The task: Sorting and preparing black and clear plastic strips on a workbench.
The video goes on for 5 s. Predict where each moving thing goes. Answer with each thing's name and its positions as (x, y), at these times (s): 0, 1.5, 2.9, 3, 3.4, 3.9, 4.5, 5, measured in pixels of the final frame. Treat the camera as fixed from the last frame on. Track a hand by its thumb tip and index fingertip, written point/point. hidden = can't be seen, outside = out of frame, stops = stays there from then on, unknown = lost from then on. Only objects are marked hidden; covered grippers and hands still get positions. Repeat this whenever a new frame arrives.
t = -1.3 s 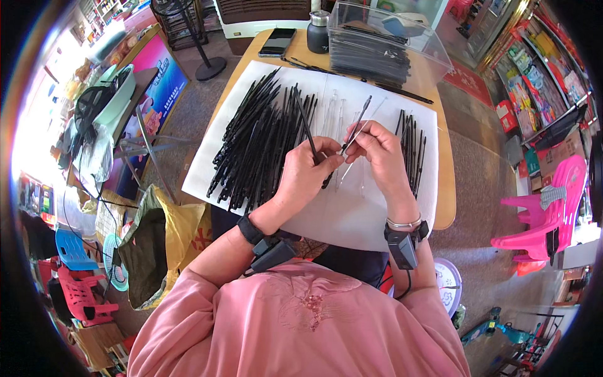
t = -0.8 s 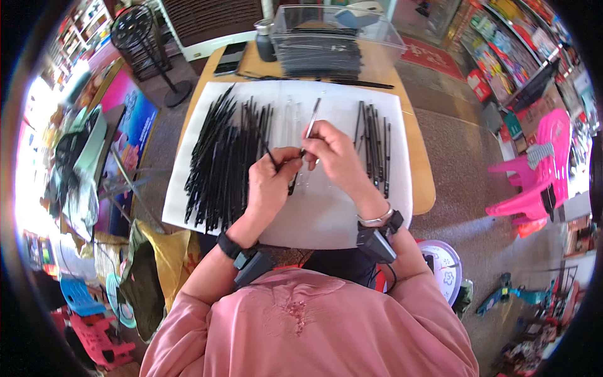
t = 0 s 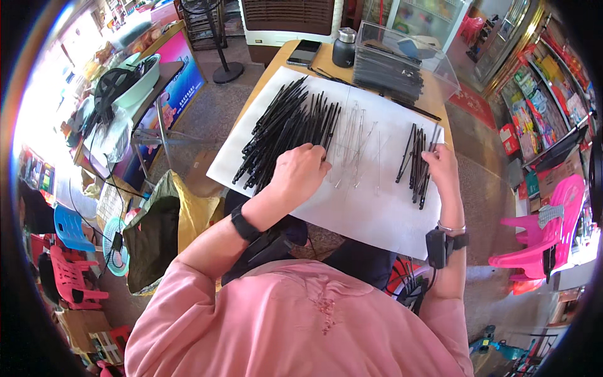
black hinged rib: (330, 132) (344, 129) (354, 129) (356, 129) (368, 137) (366, 135) (372, 140) (373, 138)
thin silver wire: hidden hidden (393, 197) (396, 197) (416, 145) (387, 146) (384, 149) (382, 151)
left hand: (326, 165)/(319, 161) (334, 171)/(334, 170) (346, 166)/(348, 161) (347, 165)/(349, 161) (359, 174)/(363, 168) (357, 180)/(361, 168) stops
right hand: (424, 154)/(430, 150) (344, 154)/(341, 153) (410, 208)/(409, 205) (413, 205)/(411, 202) (410, 149)/(407, 147) (384, 151)/(380, 149) (382, 154)/(375, 156) (379, 154)/(375, 155)

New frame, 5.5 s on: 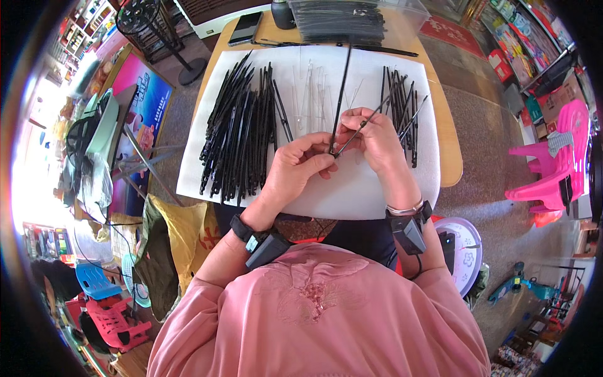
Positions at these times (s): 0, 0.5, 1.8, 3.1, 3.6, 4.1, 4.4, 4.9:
black hinged rib: (339, 102) (328, 98) (283, 94) (302, 112) (354, 137) hidden hidden hidden
black hinged rib: hidden hidden hidden (289, 108) (289, 108) (286, 118) (302, 121) (322, 106)
thin silver wire: (350, 108) (349, 111) (339, 94) (352, 113) (355, 107) hidden hidden hidden
left hand: (329, 158)/(333, 139) (328, 156)/(329, 137) (304, 132)/(301, 132) (330, 145)/(334, 134) (329, 150)/(327, 140) (281, 151)/(279, 138) (287, 168)/(290, 153) (322, 154)/(321, 148)
right hand: (346, 116)/(343, 119) (350, 116)/(344, 118) (336, 159)/(326, 104) (344, 121)/(343, 124) (347, 126)/(350, 115) (385, 103)/(391, 93) (304, 132)/(305, 131) (354, 129)/(364, 128)

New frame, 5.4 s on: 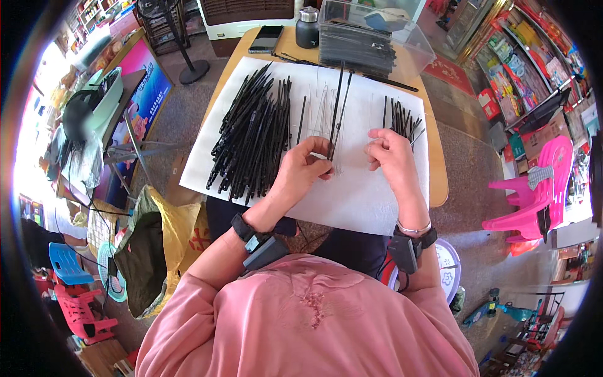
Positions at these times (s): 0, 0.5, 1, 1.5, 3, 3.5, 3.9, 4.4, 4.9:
black hinged rib: (335, 113) (335, 115) (336, 116) (343, 119) (324, 117) (333, 115) (340, 118) (369, 136) (407, 146)
thin silver wire: (371, 139) (367, 115) (363, 119) (359, 122) (357, 128) (362, 119) (360, 125) hidden hidden
left hand: (329, 161)/(330, 152) (333, 160)/(334, 146) (334, 163)/(335, 145) (335, 168)/(337, 150) (332, 154)/(331, 151) (335, 150)/(336, 146) (334, 151)/(335, 146) (348, 163)/(344, 157) (295, 161)/(289, 149)
right hand: (373, 147)/(371, 145) (363, 124)/(358, 124) (360, 128)/(355, 128) (355, 135)/(349, 135) (354, 136)/(344, 133) (351, 133)/(346, 138) (348, 134)/(348, 140) (361, 140)/(362, 135) (402, 131)/(411, 125)

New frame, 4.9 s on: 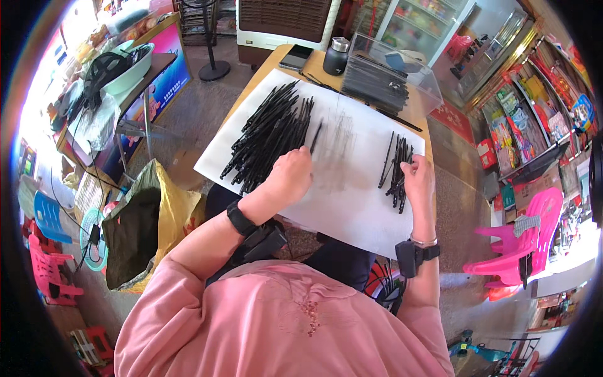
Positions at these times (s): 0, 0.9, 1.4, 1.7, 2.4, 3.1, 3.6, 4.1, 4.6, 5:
black hinged rib: (315, 139) (324, 127) (335, 131) (340, 128) (341, 134) (353, 136) (348, 135) stops
thin silver wire: hidden (342, 125) (372, 145) (379, 135) (366, 143) (359, 143) (357, 144) stops
left hand: (305, 172)/(302, 160) (316, 170)/(317, 160) (326, 171)/(327, 161) (333, 167)/(337, 158) (332, 168)/(337, 157) (335, 176)/(340, 164) stops
right hand: (404, 163)/(412, 160) (331, 145)/(331, 144) (385, 151)/(385, 149) (374, 140)/(371, 140) (372, 144)/(368, 143) (357, 150)/(351, 150) (356, 148)/(351, 149) (353, 149)/(349, 149) stops

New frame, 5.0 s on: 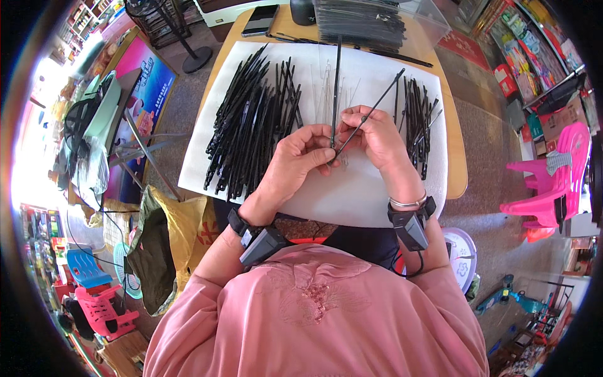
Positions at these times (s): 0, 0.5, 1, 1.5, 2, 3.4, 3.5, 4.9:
black hinged rib: (335, 96) (335, 95) (289, 99) (288, 104) (310, 109) hidden hidden hidden
black hinged rib: hidden hidden hidden hidden hidden (293, 97) (294, 95) (332, 93)
thin silver wire: (349, 107) (355, 103) (341, 97) (360, 99) (356, 101) hidden hidden hidden
left hand: (331, 152)/(333, 134) (331, 149)/(331, 134) (315, 133)/(309, 133) (328, 134)/(329, 135) (333, 136)/(337, 129) (290, 124)/(291, 125) (290, 122)/(292, 119) (330, 142)/(330, 132)
right hand: (346, 114)/(343, 116) (351, 111)/(346, 112) (342, 134)/(333, 109) (344, 119)/(339, 117) (346, 114)/(346, 120) (399, 119)/(414, 95) (400, 119)/(415, 95) (372, 113)/(368, 118)

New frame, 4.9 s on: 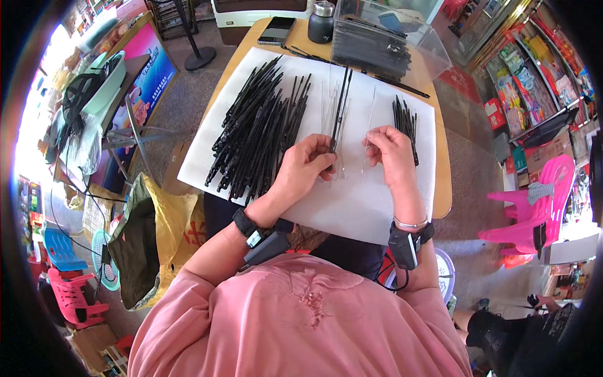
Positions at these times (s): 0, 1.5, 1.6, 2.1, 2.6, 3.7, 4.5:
black hinged rib: (339, 111) (342, 107) (345, 108) (351, 111) (353, 112) (355, 117) (323, 110)
left hand: (332, 156)/(332, 147) (334, 162)/(338, 148) (335, 164)/(339, 150) (337, 166)/(342, 153) (338, 168)/(343, 154) (337, 169)/(341, 154) (333, 150)/(333, 157)
right hand: (372, 134)/(368, 138) (360, 130)/(356, 130) (360, 132)/(356, 131) (359, 135)/(355, 133) (358, 136)/(354, 134) (358, 135)/(355, 136) (345, 147)/(342, 143)

